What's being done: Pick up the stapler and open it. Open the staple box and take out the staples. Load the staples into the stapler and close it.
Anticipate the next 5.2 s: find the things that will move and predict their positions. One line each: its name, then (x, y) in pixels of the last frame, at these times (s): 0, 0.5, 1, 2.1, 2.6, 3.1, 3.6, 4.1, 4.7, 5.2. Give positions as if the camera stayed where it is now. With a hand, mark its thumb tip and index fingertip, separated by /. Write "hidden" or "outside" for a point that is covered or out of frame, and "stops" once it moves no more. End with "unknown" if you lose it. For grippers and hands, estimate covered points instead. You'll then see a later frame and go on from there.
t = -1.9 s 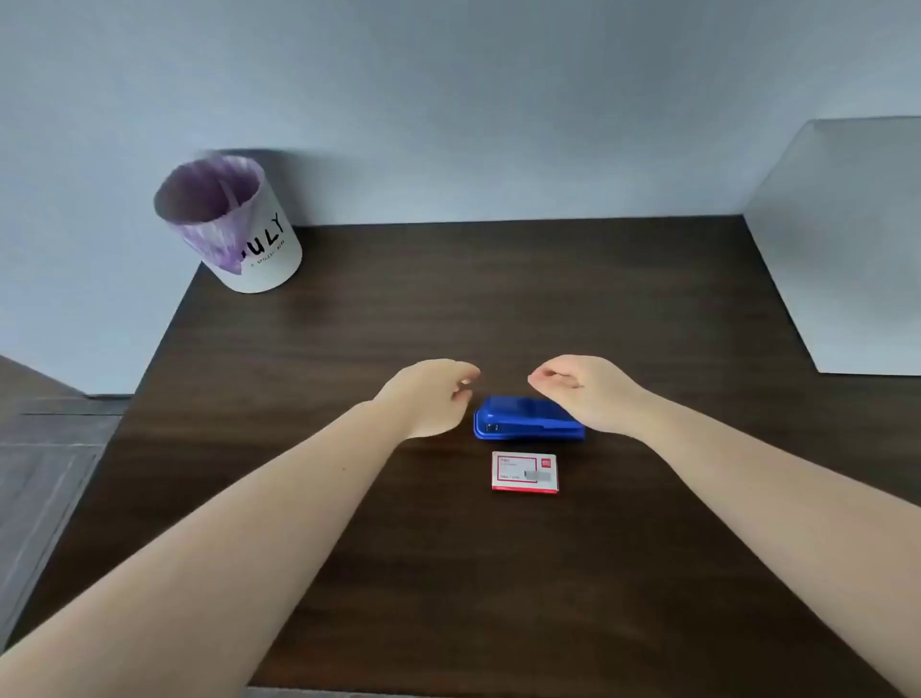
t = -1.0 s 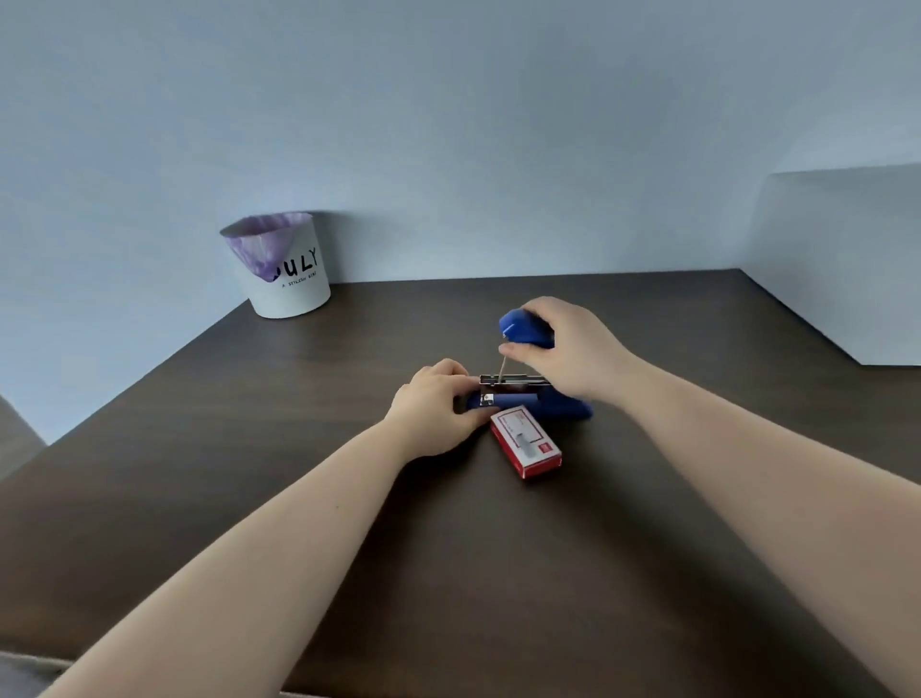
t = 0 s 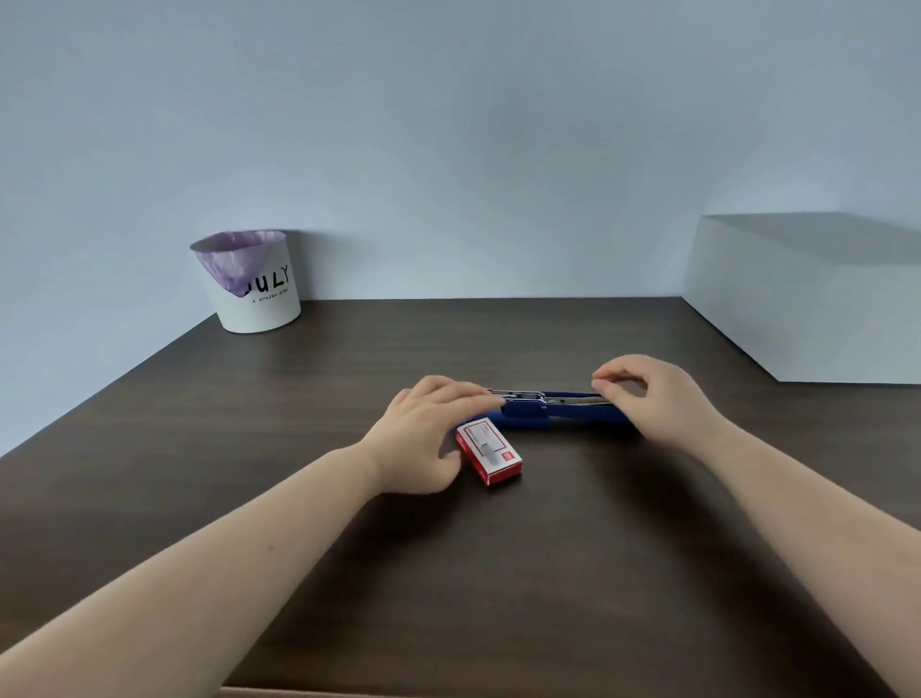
blue stapler: (544, 409) (549, 405) (549, 405) (549, 405) (549, 405) (549, 405) (549, 405) (549, 405) (549, 405) (481, 384)
red and white staple box: (488, 450) (496, 444) (505, 429) (484, 426) (482, 440) (477, 447) (479, 451) (494, 451) stops
small strip of silver staples: hidden hidden hidden hidden (532, 461) (534, 412) (544, 421) (536, 430) (519, 390) (512, 390)
left hand: (456, 445)/(503, 395) (491, 461)/(499, 419) (496, 446)/(499, 408) (473, 438)/(476, 398) (472, 456)/(482, 413) (462, 463)/(470, 425) (468, 469)/(471, 432) (485, 473)/(485, 432) (428, 401)/(429, 380) (467, 421)/(467, 396)
right hand: (598, 383)/(592, 380) (523, 415)/(516, 422) (534, 416)/(518, 412) (553, 429)/(540, 417) (531, 457)/(523, 450) (541, 410)/(533, 408) (551, 425)/(543, 422) (543, 435)/(534, 432) (525, 387)/(514, 367) (521, 385)/(506, 361)

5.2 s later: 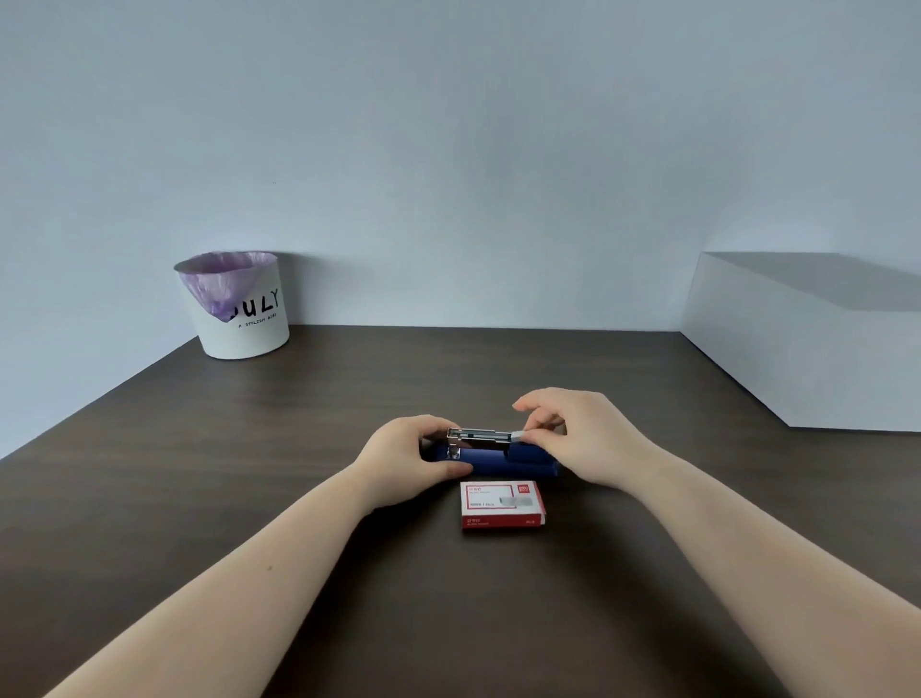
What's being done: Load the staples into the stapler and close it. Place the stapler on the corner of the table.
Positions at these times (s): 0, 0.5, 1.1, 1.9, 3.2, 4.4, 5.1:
blue stapler: (504, 453) (499, 456) (494, 457) (507, 462) (498, 446) (592, 393) (665, 327)
left hand: (467, 467)/(467, 438) (469, 468)/(468, 442) (469, 466)/(467, 444) (469, 469)/(464, 444) (466, 470)/(460, 441) (494, 371)/(483, 395) (592, 346)/(577, 363)
right hand: (526, 430)/(509, 402) (518, 428)/(504, 401) (536, 429)/(529, 445) (548, 439)/(547, 414) (474, 430)/(469, 403) (584, 412)/(588, 411) (678, 341)/(686, 345)

